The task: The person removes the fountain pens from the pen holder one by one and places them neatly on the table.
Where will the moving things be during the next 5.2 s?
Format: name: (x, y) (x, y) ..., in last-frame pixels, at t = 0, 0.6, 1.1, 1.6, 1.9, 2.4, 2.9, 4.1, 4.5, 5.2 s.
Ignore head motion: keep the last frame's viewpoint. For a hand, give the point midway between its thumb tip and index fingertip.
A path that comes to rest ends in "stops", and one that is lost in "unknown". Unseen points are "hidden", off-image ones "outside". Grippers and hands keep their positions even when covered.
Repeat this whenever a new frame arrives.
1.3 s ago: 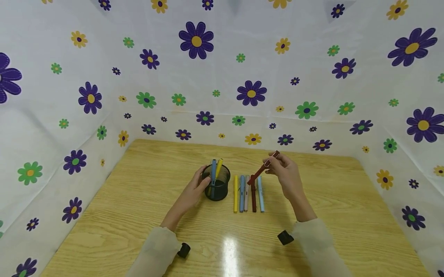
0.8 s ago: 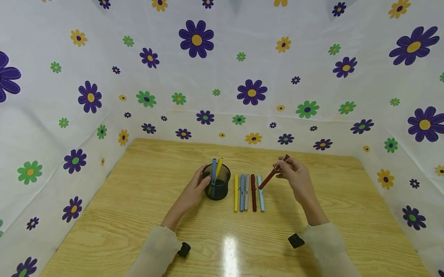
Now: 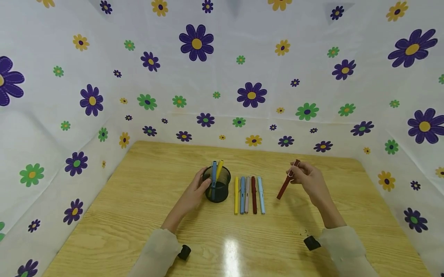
dark red fountain pen: (288, 179) (281, 187) (276, 193) (274, 194) (272, 194) (269, 194) (268, 194) stops
right hand: (290, 165) (283, 173) (276, 179) (272, 180) (270, 180) (268, 180) (268, 179) (263, 171) (251, 167) (237, 163)

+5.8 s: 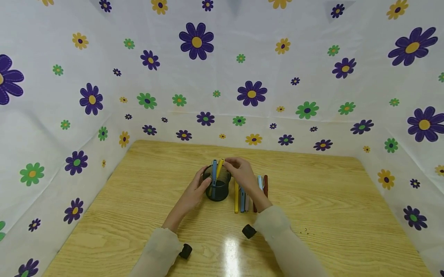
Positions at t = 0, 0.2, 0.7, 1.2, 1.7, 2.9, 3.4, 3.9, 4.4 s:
yellow fountain pen: (219, 172) (218, 172) (218, 171) (230, 165) (245, 160) (268, 165) (280, 169) (290, 173) (293, 176)
right hand: (225, 161) (223, 161) (220, 167) (234, 154) (253, 150) (274, 152) (285, 154) (292, 158) (294, 162)

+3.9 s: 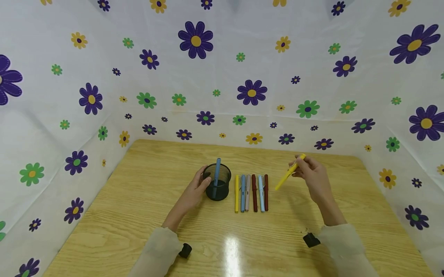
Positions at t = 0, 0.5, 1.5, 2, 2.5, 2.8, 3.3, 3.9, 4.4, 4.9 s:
yellow fountain pen: (290, 172) (293, 175) (281, 189) (280, 193) (277, 193) (275, 193) stops
right hand: (293, 158) (294, 161) (282, 173) (279, 176) (276, 178) (275, 177) (274, 178) (274, 178) (273, 170) (260, 162)

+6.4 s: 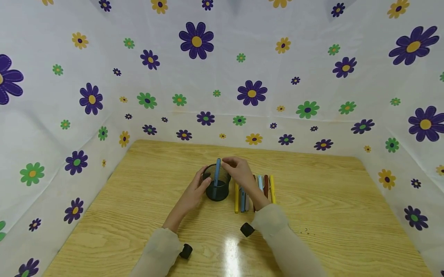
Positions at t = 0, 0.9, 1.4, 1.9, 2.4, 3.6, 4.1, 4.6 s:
blue fountain pen: (216, 177) (215, 176) (222, 170) (229, 166) (241, 161) (279, 172) (293, 177) (294, 182)
right hand: (223, 161) (214, 163) (223, 158) (235, 153) (250, 147) (285, 158) (297, 161) (296, 167)

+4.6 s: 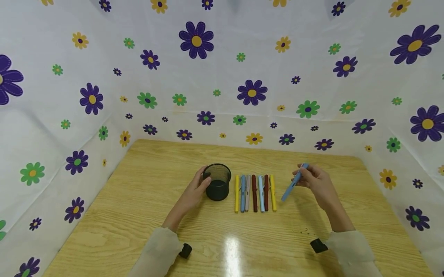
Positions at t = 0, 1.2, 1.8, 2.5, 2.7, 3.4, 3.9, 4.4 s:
blue fountain pen: (294, 182) (288, 190) (285, 193) (282, 193) (281, 193) stops
right hand: (296, 167) (287, 175) (284, 177) (281, 178) (280, 178) (279, 181) (279, 180) (283, 171)

